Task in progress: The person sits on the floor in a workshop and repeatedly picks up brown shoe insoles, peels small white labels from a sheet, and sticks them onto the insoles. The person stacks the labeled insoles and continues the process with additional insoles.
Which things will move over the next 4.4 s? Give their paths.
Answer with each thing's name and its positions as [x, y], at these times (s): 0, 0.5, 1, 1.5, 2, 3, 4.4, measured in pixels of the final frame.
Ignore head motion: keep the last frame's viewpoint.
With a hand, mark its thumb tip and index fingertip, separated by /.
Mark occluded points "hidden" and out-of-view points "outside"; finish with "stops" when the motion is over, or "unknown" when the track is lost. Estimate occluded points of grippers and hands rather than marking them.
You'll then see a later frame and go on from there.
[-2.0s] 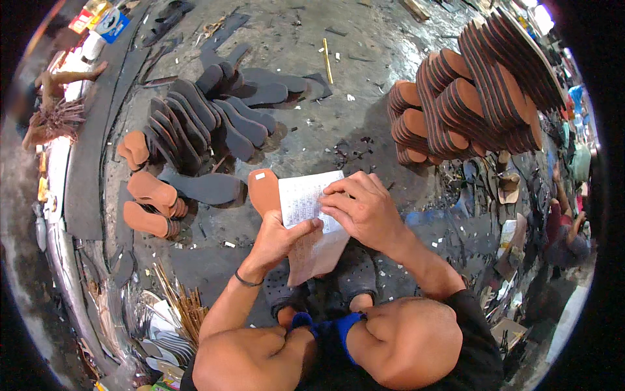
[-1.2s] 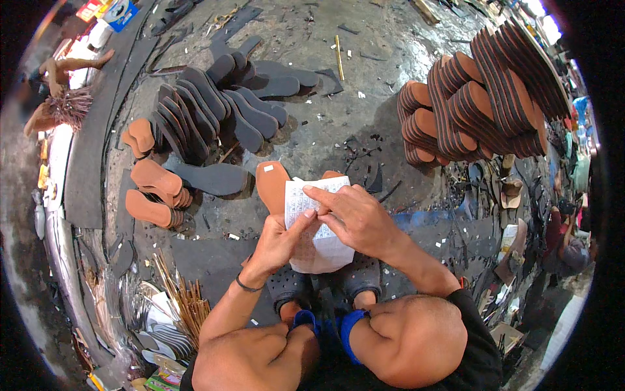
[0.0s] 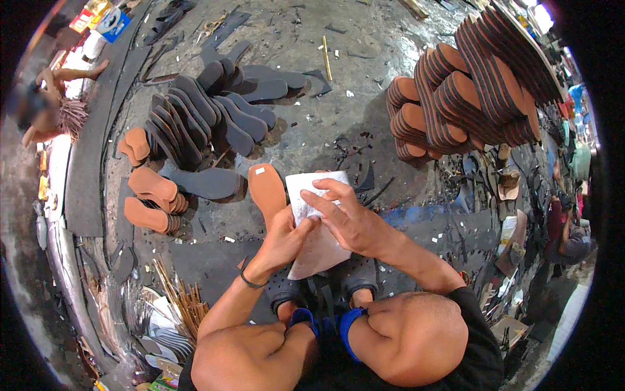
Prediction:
white label sheet: [317, 223] [421, 211] stops
stack of brown insoles: [321, 212] [321, 212] [321, 212] [321, 212] [321, 212] [318, 217] [265, 197]
brown insole: hidden [325, 204] [321, 217] [297, 212] [268, 212] [268, 212] hidden
brown insole: hidden hidden hidden [326, 217] [323, 218] [245, 214] hidden
left hand: [312, 218]/[318, 212] [337, 231]/[328, 211] [341, 221]/[319, 180] [310, 204]/[279, 174] [337, 218]/[319, 180] [335, 229]/[316, 189] [267, 211]/[252, 200]
right hand: [327, 218]/[307, 196] [341, 174]/[354, 160] [331, 180]/[347, 163] [347, 175]/[355, 173] [327, 181]/[340, 171] [337, 181]/[346, 181] [274, 208]/[292, 184]

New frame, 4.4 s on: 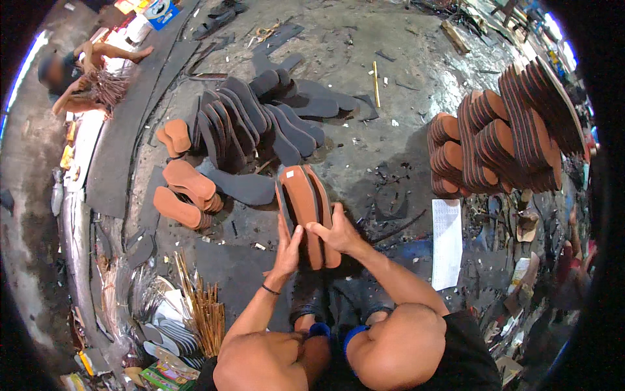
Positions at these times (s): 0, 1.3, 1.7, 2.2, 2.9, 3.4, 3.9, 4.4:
stack of brown insoles: [307, 213] [396, 165] [569, 160] [548, 135] [560, 137] stops
left hand: [302, 226]/[287, 212] [349, 249]/[330, 181] [560, 139]/[534, 111] [526, 149]/[510, 112] [574, 125]/[575, 96] [561, 122]/[553, 96] [539, 48]/[513, 2] [256, 236]/[251, 223]
right hand: [310, 224]/[329, 203] [362, 214]/[376, 165] [580, 196]/[571, 184] [550, 187]/[550, 174] unknown

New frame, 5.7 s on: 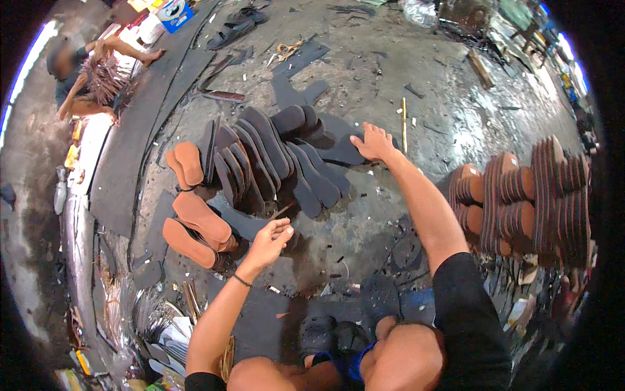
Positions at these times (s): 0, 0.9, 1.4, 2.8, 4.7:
white label sheet: [451, 285] [451, 285] [451, 285] [449, 292] [408, 277]
stack of black-backed brown insoles: [316, 179] [341, 204] [344, 225] [370, 282] [365, 293]
left hand: [290, 229]/[288, 222] [323, 222]/[316, 216] [308, 231]/[292, 202] [364, 296]/[345, 262] [371, 310]/[373, 295]
right hand: [351, 142]/[367, 125] [336, 238]/[352, 193] [353, 254]/[366, 216] [450, 293]/[464, 287] [424, 264]/[422, 250]

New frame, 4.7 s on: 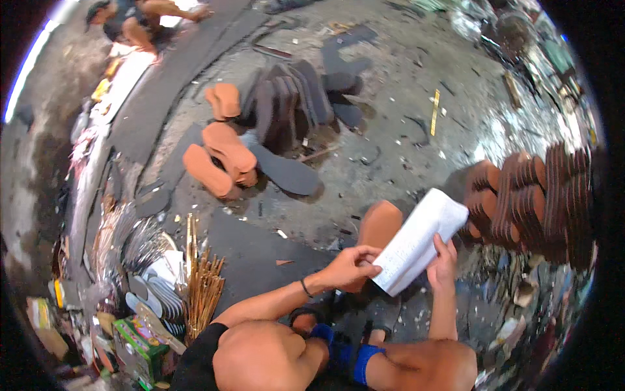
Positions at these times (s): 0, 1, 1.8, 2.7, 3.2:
white label sheet: [420, 241] [394, 229] [392, 224] [403, 218] [410, 279]
left hand: [379, 266]/[383, 253] [365, 250]/[366, 251] [369, 255]/[369, 254] [381, 260]/[382, 258] [373, 298]/[373, 290]
right hand: [437, 232]/[436, 221] [383, 258]/[388, 251] [381, 268]/[387, 241] [389, 268]/[397, 241] [434, 254]/[447, 234]

